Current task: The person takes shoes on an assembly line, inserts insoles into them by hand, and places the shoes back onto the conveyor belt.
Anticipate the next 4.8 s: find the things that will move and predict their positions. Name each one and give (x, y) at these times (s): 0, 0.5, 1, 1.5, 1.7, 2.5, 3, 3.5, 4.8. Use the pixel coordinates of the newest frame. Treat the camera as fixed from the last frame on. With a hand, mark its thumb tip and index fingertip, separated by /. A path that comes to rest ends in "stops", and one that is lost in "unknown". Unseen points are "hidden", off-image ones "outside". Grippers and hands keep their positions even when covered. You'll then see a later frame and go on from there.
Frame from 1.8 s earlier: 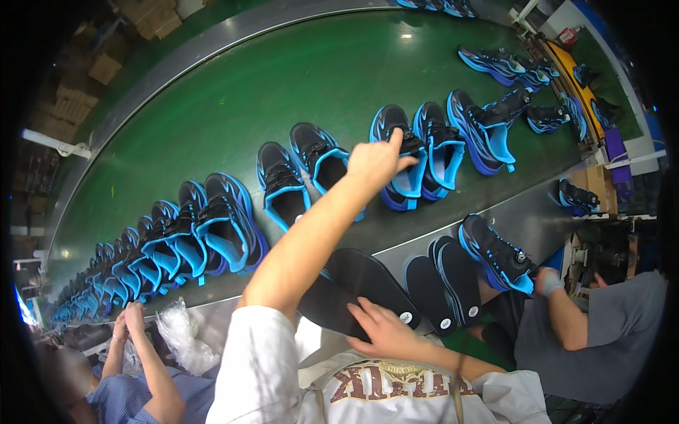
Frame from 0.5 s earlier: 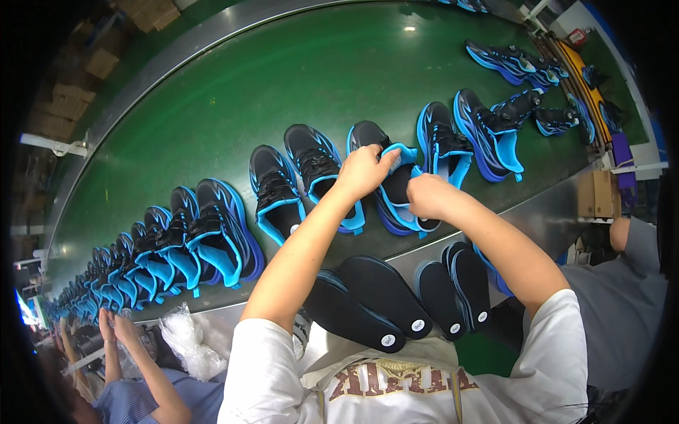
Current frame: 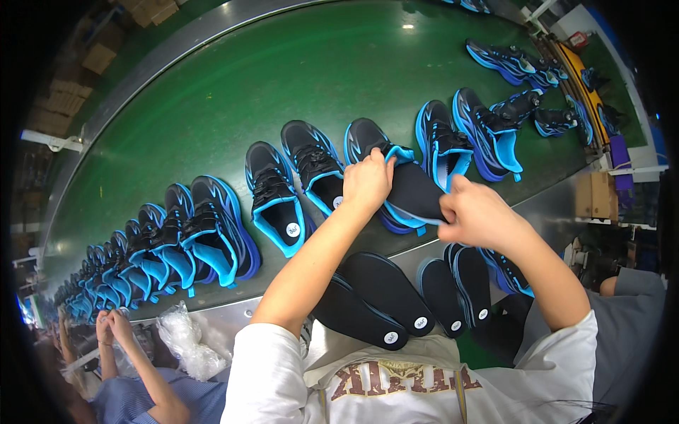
black insole with blue underside: (414, 193) (408, 190) (398, 186) (394, 184) (396, 182) hidden hidden (404, 181) (400, 185)
tape-wrapped jar: hidden hidden (327, 321) (327, 321) (327, 321) (327, 321) (327, 321) (327, 321) (355, 317)
left hand: (393, 157)/(375, 161) (395, 151)/(371, 156) (397, 149)/(374, 154) (398, 149)/(374, 164) (397, 151)/(376, 163) (400, 157)/(384, 162) (403, 157)/(384, 151) (396, 153)/(380, 151) (358, 329)/(342, 338)
right hand: (446, 232)/(453, 214) (429, 210)/(431, 207) (409, 217)/(418, 201) (398, 197)/(400, 196) (396, 197)/(396, 195) (396, 202)/(382, 186) (384, 193)/(377, 182) (414, 221)/(420, 212) (417, 219)/(393, 190)

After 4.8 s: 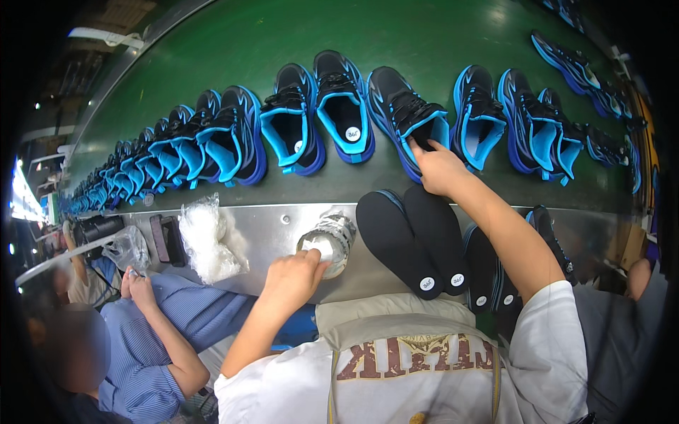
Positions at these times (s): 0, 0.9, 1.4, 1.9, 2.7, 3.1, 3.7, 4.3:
black and blue sneaker: (408, 119) (410, 123) (410, 123) (410, 123) (411, 108) (415, 109) (427, 112) (427, 112)
black and blue sneaker: (477, 117) (477, 117) (477, 117) (477, 117) (477, 117) (477, 117) (477, 117) (490, 133)
black insole with blue underside: (422, 136) (421, 141) (421, 141) (421, 141) (432, 139) (431, 147) (429, 139) (426, 131)
black insole with blue underside: (437, 235) (437, 235) (437, 235) (437, 235) hidden hidden (481, 226) (525, 170)
tape-wrapped jar: (328, 243) (341, 239) (354, 233) (352, 250) (377, 263) stops
left hand: (329, 258)/(311, 262) (353, 258)/(344, 247) (367, 250)/(358, 211) (369, 273)/(356, 241) (409, 162)/(425, 145) (408, 169)/(426, 152) (477, 145)/(481, 133) (501, 102)/(484, 111)
right hand: (430, 175)/(413, 138) (446, 188)/(449, 172) (457, 194)/(459, 180) (441, 186)/(443, 170) (441, 201)/(445, 185) (456, 206)/(456, 186) (483, 262)/(500, 236) (517, 170)/(517, 171)

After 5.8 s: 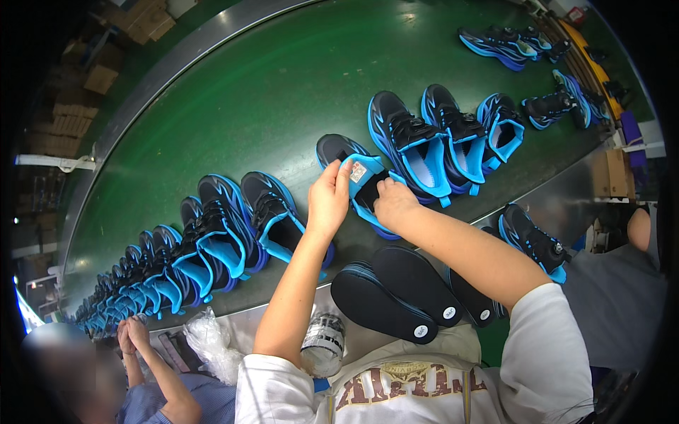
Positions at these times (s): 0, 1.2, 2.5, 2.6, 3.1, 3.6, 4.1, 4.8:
black and blue sneaker: (359, 182) (340, 191) (314, 184) stops
black and blue sneaker: (408, 145) (408, 145) (397, 161) stops
black insole with blue underside: (369, 193) (344, 198) (324, 201) stops
black insole with blue underside: (415, 283) (415, 283) (411, 170) (404, 164) (413, 167) (421, 171) (412, 168) (410, 175)
left hand: (347, 164)/(345, 169) (299, 173)/(292, 171) (396, 133)/(389, 150) (396, 133)/(389, 145) (401, 137)/(392, 146) (406, 136)/(389, 148) (400, 135)/(393, 154) (397, 140)/(382, 127)
right hand: (382, 208)/(384, 202) (389, 284)/(386, 254) (431, 187)/(432, 183) (415, 180)/(417, 176) (424, 180)/(424, 176) (438, 187)/(439, 156) (409, 177)/(411, 173) (430, 207)/(442, 202)

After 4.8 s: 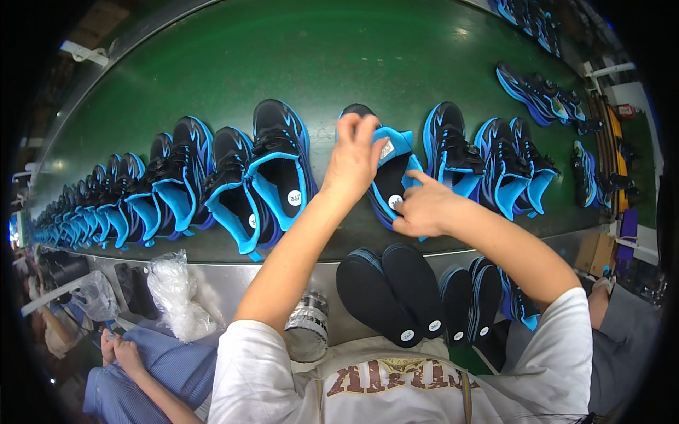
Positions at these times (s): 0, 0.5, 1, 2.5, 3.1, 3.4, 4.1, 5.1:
black and blue sneaker: (384, 167) (387, 171) (360, 171) (356, 167) (357, 165) (357, 166) (361, 161) (361, 161)
black and blue sneaker: (451, 154) (451, 154) (451, 154) (451, 154) (451, 154) (451, 154) (451, 154) (452, 168)
black insole with blue underside: (392, 183) (401, 198) (364, 187) (361, 177) (364, 178) (362, 178) (375, 177) (375, 177)
black insole with blue underside: (413, 288) (413, 288) (425, 288) (450, 295) (445, 286) (444, 291) (469, 280) (460, 170)
left hand: (389, 145)/(379, 126) (377, 178)/(376, 169) (340, 147)/(331, 148) (333, 130)/(326, 129) (339, 134)/(327, 128) (336, 128)/(326, 127) (319, 195)/(317, 215) (458, 136)/(438, 129)
right hand: (398, 224)/(413, 223) (404, 248)/(410, 233) (427, 315)/(436, 292) (448, 325)/(468, 296) (449, 319)/(468, 288) (447, 320)/(463, 288) (492, 305)/(498, 282) (455, 192)/(454, 186)

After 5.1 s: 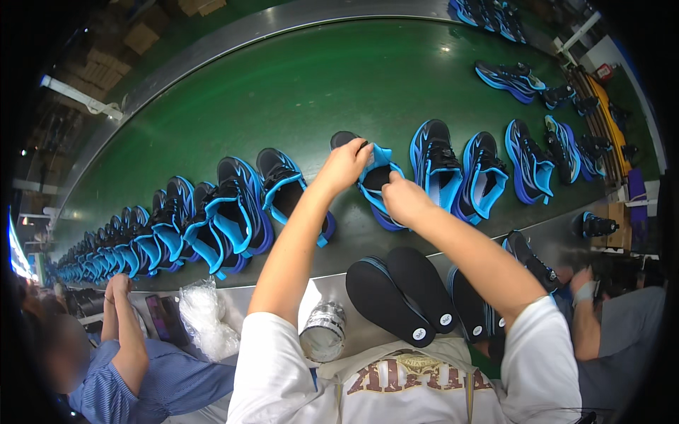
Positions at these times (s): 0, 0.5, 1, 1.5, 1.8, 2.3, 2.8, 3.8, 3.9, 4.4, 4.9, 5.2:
black and blue sneaker: (435, 164) (435, 164) (435, 164) (435, 164) (435, 164) (445, 165) (472, 167) (448, 158) (445, 158) (442, 168) stops
black insole with blue underside: (379, 180) (375, 186) (375, 188) (378, 189) (393, 210) (379, 190) (388, 184) stops
black insole with blue underside: (421, 287) (421, 287) (421, 287) (421, 287) (421, 287) (421, 287) (453, 278) (459, 164) (457, 169) (450, 172) (452, 174) (457, 179)
left hand: (367, 150)/(355, 149) (360, 149)/(354, 172) (361, 149)/(354, 159) (365, 174)/(359, 158) (369, 202)/(369, 194) (348, 155)/(347, 162) (392, 151)/(380, 160) (451, 143)/(434, 144) (449, 143)/(434, 148) (450, 148)/(440, 162) (447, 145)/(434, 135) (450, 151)/(442, 146)
right hand: (386, 202)/(387, 197) (385, 202)/(386, 198) (395, 205)/(393, 201) (381, 222)/(392, 217) (405, 253)/(407, 246) (460, 213)/(462, 192) (418, 331)/(426, 305) (454, 185)/(457, 176) (460, 197)/(464, 184) (450, 188)/(449, 188) (452, 195)/(452, 194) (461, 212)/(473, 210)

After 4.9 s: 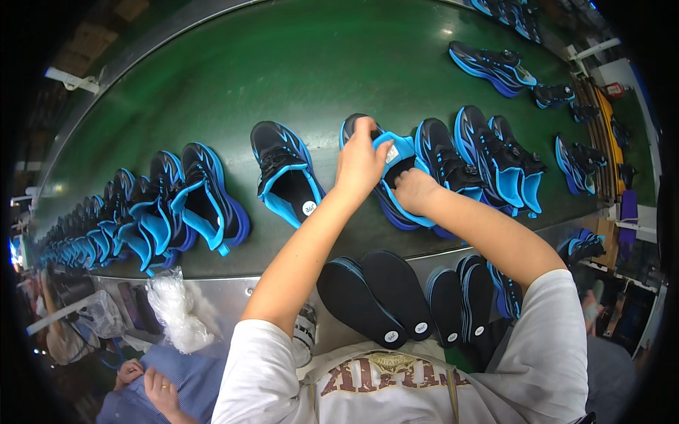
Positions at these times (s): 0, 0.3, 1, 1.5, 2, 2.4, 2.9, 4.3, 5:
black and blue sneaker: (385, 170) (385, 169) (396, 168) (391, 164) (400, 164) stops
black and blue sneaker: (446, 164) (446, 164) (446, 164) (446, 164) (446, 164) (441, 176) (445, 181) (435, 176) (438, 177)
black insole with blue underside: (398, 176) (400, 183) (404, 190) (398, 181) (411, 182) stops
black insole with blue underside: (396, 291) (396, 291) (396, 291) (396, 291) (414, 286) (492, 258) (501, 231) (444, 188) (458, 197)
left hand: (390, 142)/(375, 129) (394, 150)/(384, 143) (395, 169)/(385, 147) (392, 148)/(386, 145) (404, 188)/(405, 178) (462, 175)/(451, 155) (469, 161)/(444, 166) (469, 163)/(445, 171) (453, 177)/(454, 163)
right hand: (398, 199)/(400, 197) (402, 223)/(421, 219) (409, 234)/(411, 228) (401, 225)/(399, 211) (419, 318)/(434, 291) (514, 279)/(512, 274) (503, 237)/(504, 238) (451, 207)/(451, 202) (456, 230)/(460, 225)

